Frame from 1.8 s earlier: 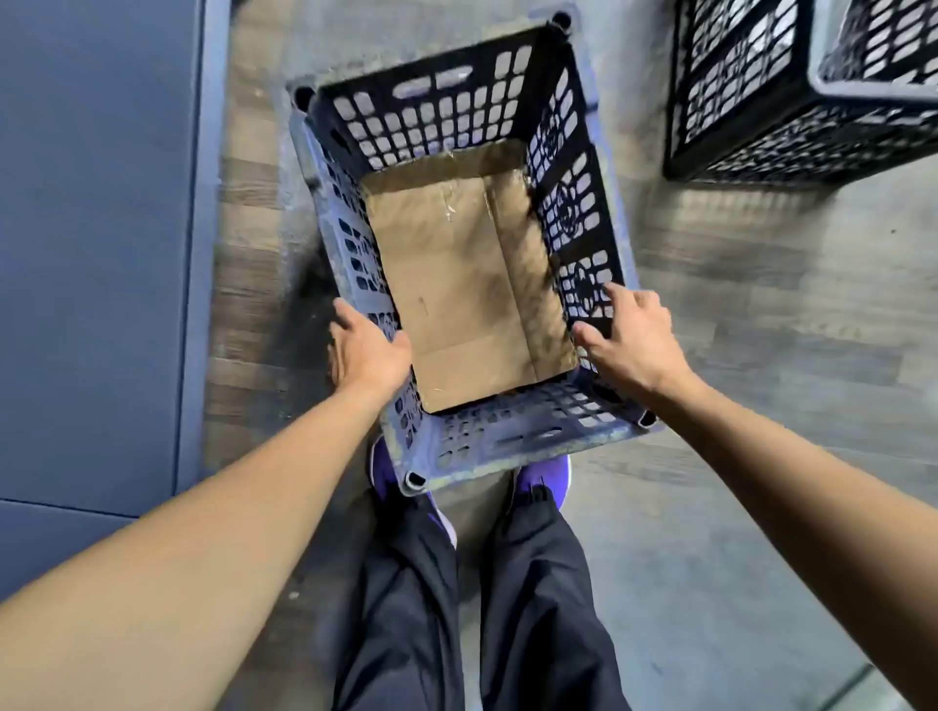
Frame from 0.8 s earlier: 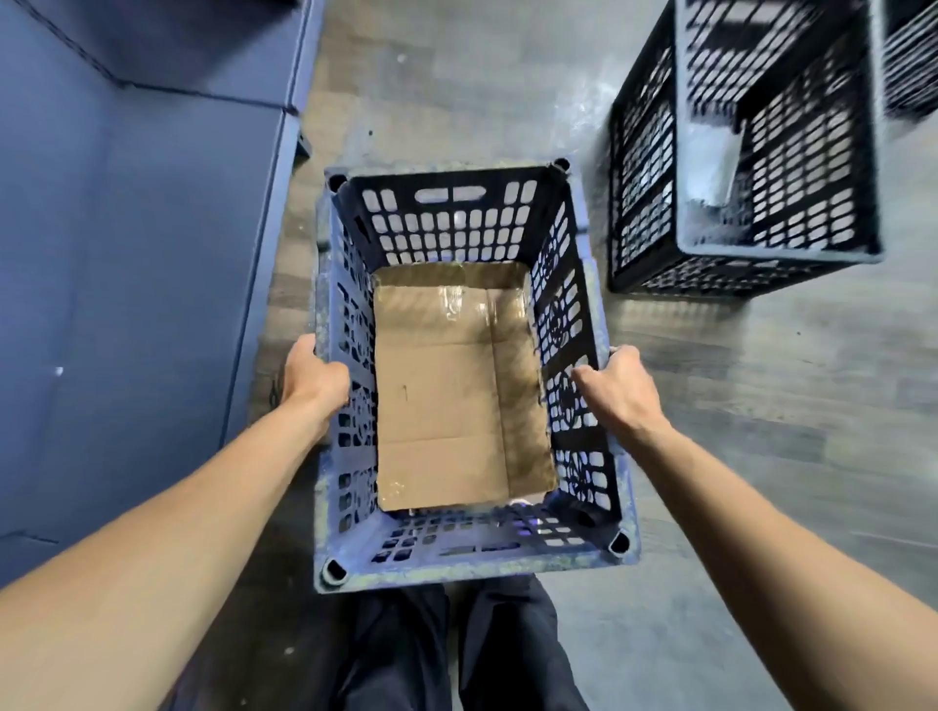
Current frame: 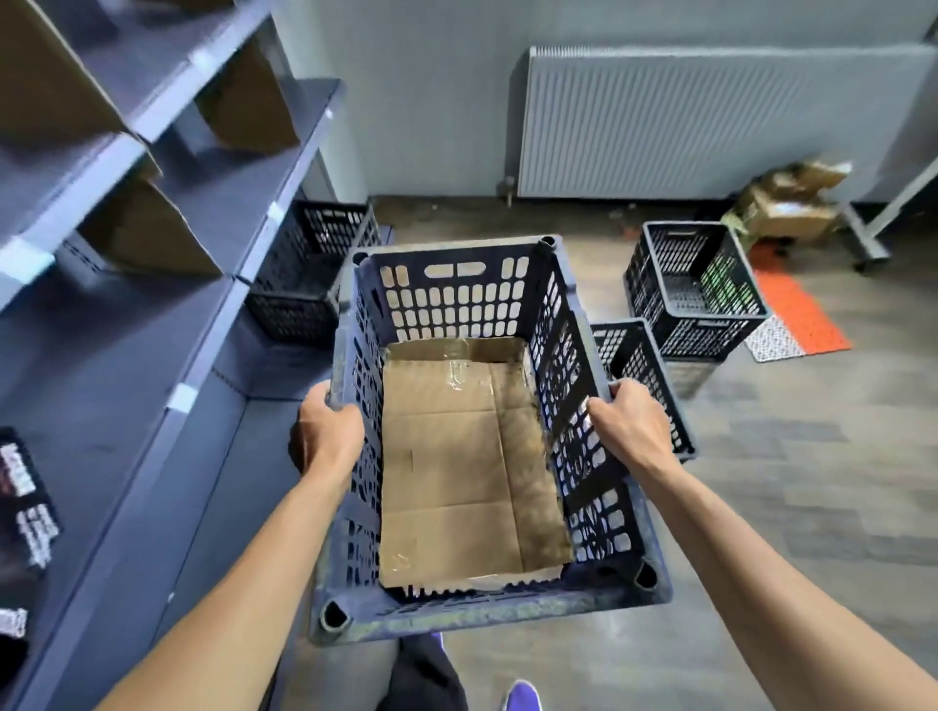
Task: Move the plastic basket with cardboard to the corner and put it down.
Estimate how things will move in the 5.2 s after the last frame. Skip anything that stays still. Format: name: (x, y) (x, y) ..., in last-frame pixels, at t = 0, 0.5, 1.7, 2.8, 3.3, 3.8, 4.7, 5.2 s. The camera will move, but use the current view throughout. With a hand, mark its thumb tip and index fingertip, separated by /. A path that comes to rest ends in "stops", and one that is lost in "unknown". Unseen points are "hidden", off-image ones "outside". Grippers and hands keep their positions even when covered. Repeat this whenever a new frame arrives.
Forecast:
dark blue plastic basket lined with cardboard: (472, 437) (443, 389) (447, 249) (453, 169) (454, 149) (455, 134) (439, 146) (451, 190)
left hand: (340, 419)/(348, 406) (298, 326)/(315, 300) (349, 161)/(352, 139) (381, 78)/(386, 69) (388, 60)/(383, 52) (392, 61)/(381, 67) (402, 93)/(402, 102) (416, 156)/(417, 165)
right hand: (596, 409)/(594, 420) (539, 327)/(541, 349) (521, 145)/(526, 157) (509, 65)/(511, 74) (504, 45)/(507, 55) (487, 31)/(492, 27) (450, 50)/(457, 57) (452, 111)/(458, 115)

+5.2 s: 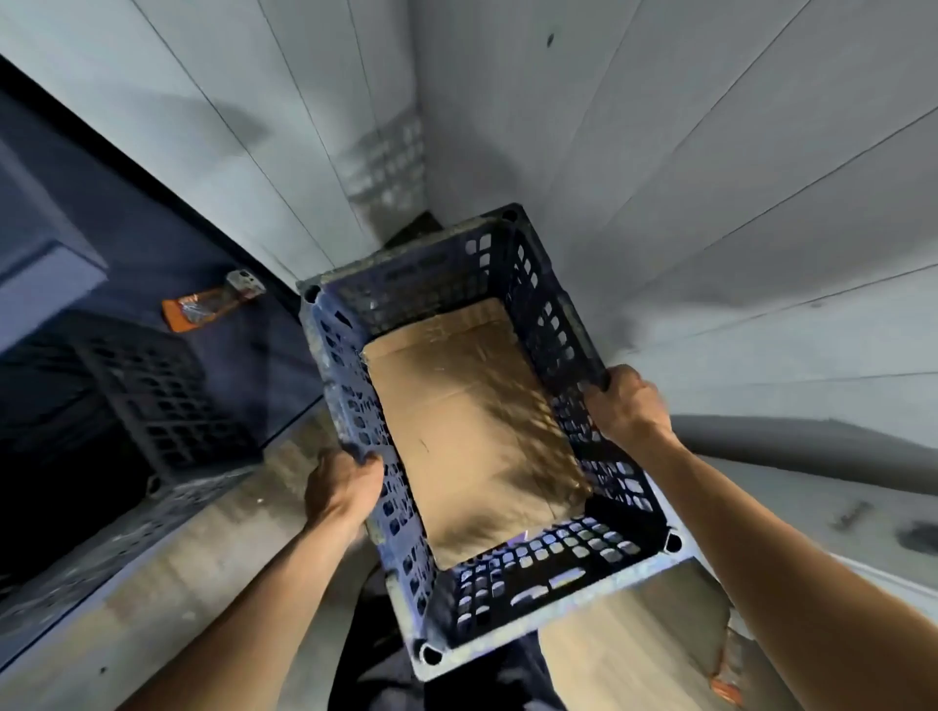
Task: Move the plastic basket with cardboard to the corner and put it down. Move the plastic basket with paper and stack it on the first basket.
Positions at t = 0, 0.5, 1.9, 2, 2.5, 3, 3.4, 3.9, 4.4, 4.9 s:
dark blue plastic basket lined with cardboard: (481, 435) (482, 408) (485, 385) (486, 386) (492, 382) (512, 355) stops
left hand: (368, 447)/(359, 465) (414, 434)/(397, 447) (471, 418)/(459, 428) (478, 413)/(457, 409) (486, 443)/(465, 418) (451, 536)/(451, 496) (468, 701)/(486, 647) outside outside outside
right hand: (589, 377)/(602, 387) (557, 368)/(570, 368) (561, 387)/(565, 347) (564, 390)/(565, 353) (539, 449)/(542, 425) (488, 570)/(506, 546) outside/(501, 704) outside outside outside

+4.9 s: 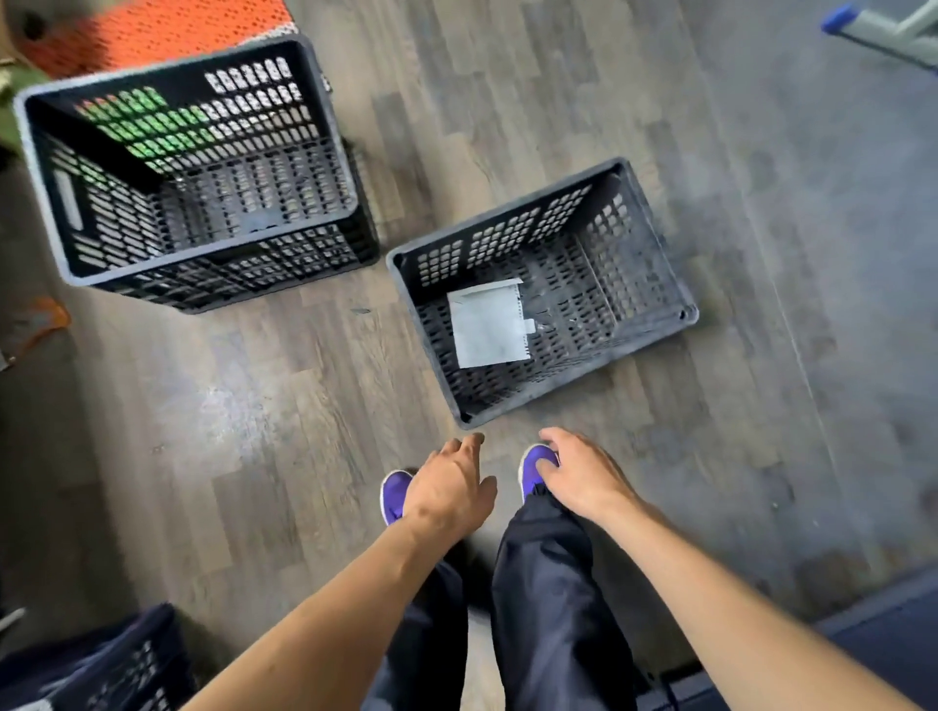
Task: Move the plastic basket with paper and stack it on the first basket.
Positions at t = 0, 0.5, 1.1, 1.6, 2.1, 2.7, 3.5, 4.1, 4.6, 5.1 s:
black plastic basket with white paper: (539, 296) (539, 296) (540, 288) (542, 291) (521, 355) (350, 513) outside outside outside outside
left hand: (491, 474)/(477, 431) (544, 401)/(532, 372) (533, 395)/(533, 382) (518, 366)/(523, 360) (517, 434)/(503, 431) (389, 649)/(366, 660) outside outside outside outside
right hand: (541, 461)/(541, 431) (584, 398)/(576, 360) (588, 373)/(575, 360) (567, 350)/(573, 345) (558, 417)/(566, 408) (465, 550)/(457, 548) outside outside outside outside

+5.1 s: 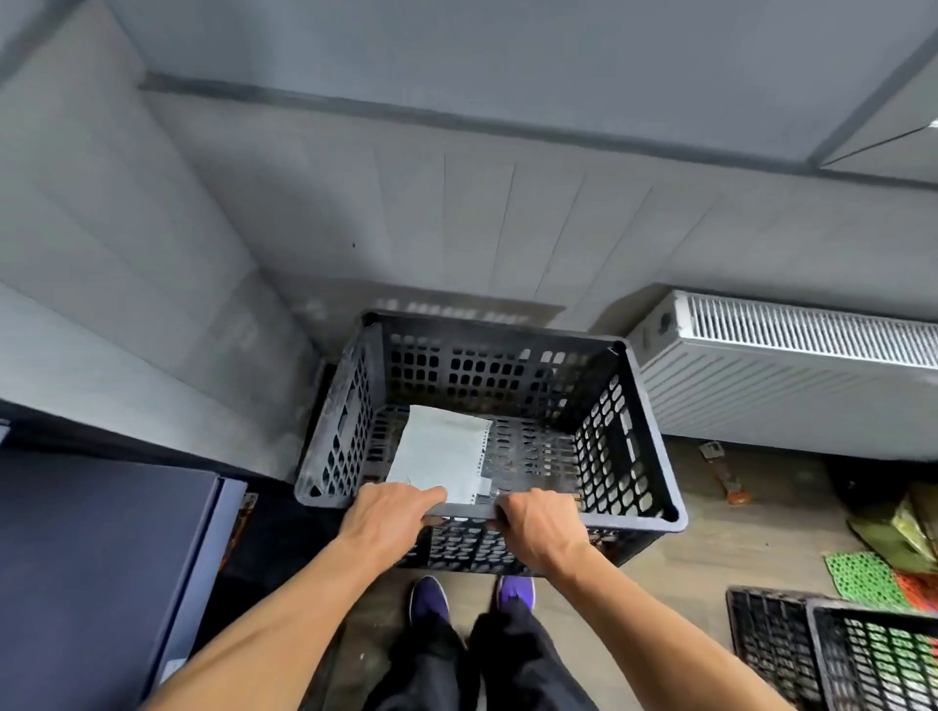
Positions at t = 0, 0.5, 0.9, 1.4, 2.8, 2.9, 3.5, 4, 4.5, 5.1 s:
black plastic basket with white paper: (491, 443) (493, 393) (479, 379) (462, 388) (480, 409) (482, 409) (479, 404) (468, 404) (461, 413) (450, 414)
left hand: (417, 509)/(431, 502) (428, 461)/(452, 446) (401, 477)/(430, 453) (405, 479)/(417, 458) (466, 461)/(470, 459) (469, 458)/(472, 455) (469, 460)/(469, 454) (446, 472)/(451, 449) (372, 459)/(370, 461) (376, 452)/(371, 451)
right hand: (490, 513)/(505, 515) (504, 458)/(500, 462) (488, 443)/(479, 440) (472, 473)/(473, 469) (559, 471)/(556, 472) (563, 468)/(557, 468) (564, 468)/(558, 467) (510, 474)/(506, 461) (423, 463)/(420, 457) (436, 458)/(437, 453)

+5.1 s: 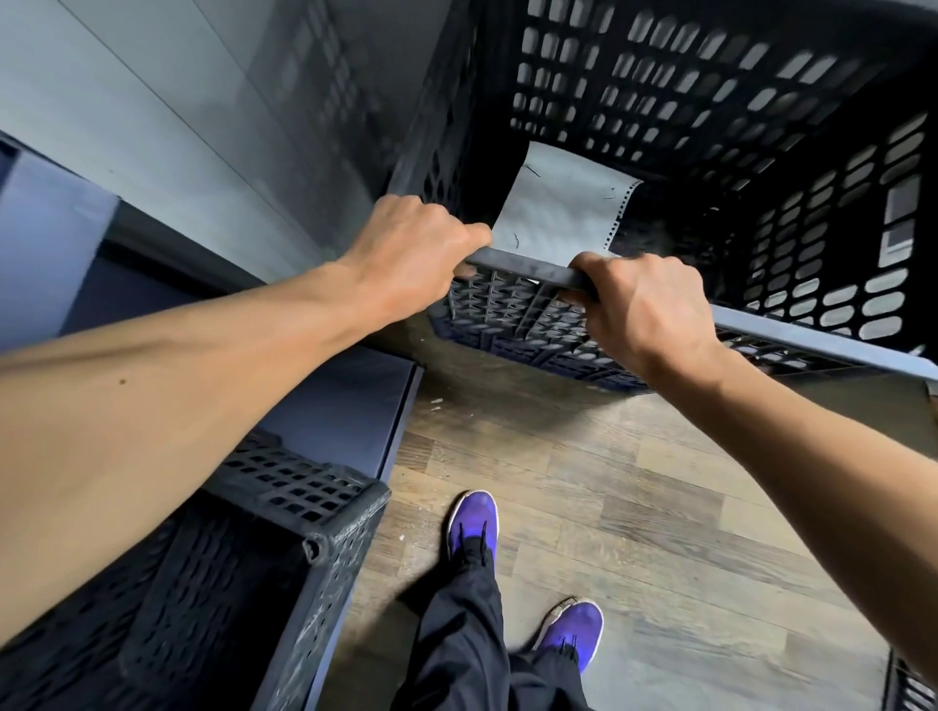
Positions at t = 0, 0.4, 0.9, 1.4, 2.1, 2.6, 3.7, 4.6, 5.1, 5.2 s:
black plastic basket with white paper: (645, 191) (652, 192) (649, 189) (634, 201) (638, 241) (618, 232) (617, 218) (627, 218) (618, 216) (617, 209)
left hand: (469, 254)/(460, 252) (456, 250)/(449, 247) (454, 263)/(466, 253) (436, 276)/(455, 219) (435, 320)/(406, 289) (447, 314)/(432, 281) (449, 312)/(423, 287) (442, 307)/(428, 268) (439, 303)/(423, 273) (432, 298)/(412, 280)
right hand: (585, 289)/(588, 279) (580, 282)/(582, 271) (553, 274)/(573, 264) (541, 282)/(542, 251) (534, 371)/(511, 353) (539, 371)/(530, 347) (545, 385)/(533, 338) (577, 394)/(567, 354) (647, 397)/(634, 380) (645, 390)/(635, 376)

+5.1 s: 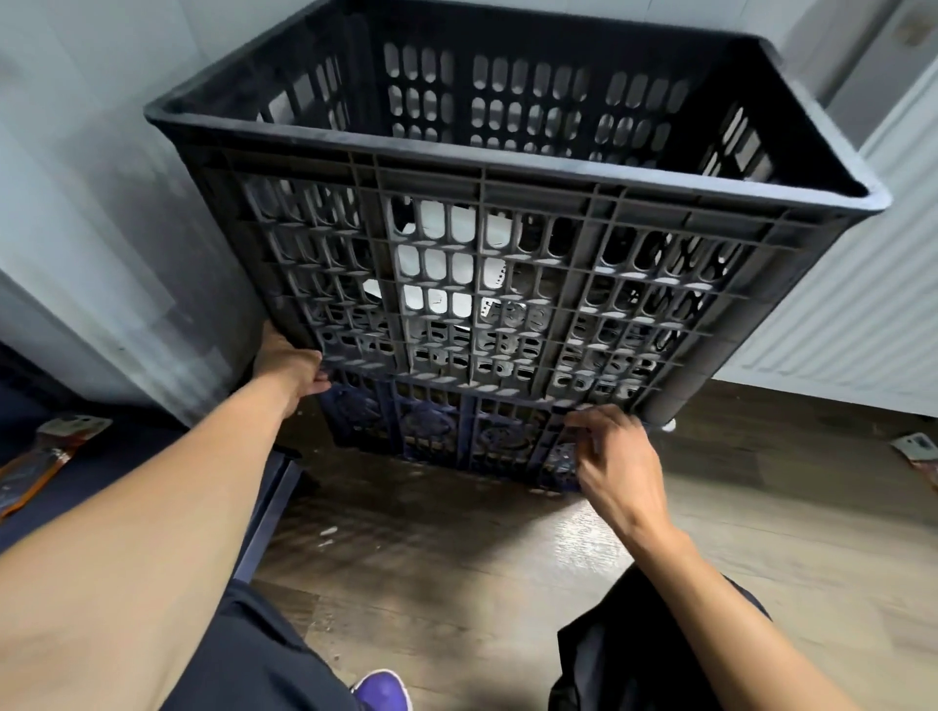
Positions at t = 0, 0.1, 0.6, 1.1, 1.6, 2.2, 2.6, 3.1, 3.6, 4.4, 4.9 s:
black plastic basket with white paper: (498, 220) (496, 217) (477, 209) (486, 212) (486, 212) (487, 218) (518, 232) (526, 230) (512, 224) (542, 44) (540, 1)
left hand: (314, 358)/(296, 326) (309, 358)/(287, 343) (486, 390)/(493, 399) (546, 408)/(554, 403) (551, 409)/(558, 411) (475, 391)/(475, 411) (365, 377)/(370, 384) (362, 368)/(373, 366) (396, 373)/(407, 395) (544, 280)/(539, 247) (549, 169)/(524, 186)
right hand: (585, 436)/(564, 418) (579, 423)/(564, 412) (622, 411)/(621, 442) (655, 405)/(689, 403) (669, 417)/(681, 412) (557, 465)/(559, 467) (456, 402)/(451, 377) (469, 409)/(455, 376) (460, 430)/(449, 395) (641, 359)/(607, 318) (612, 158)/(603, 213)

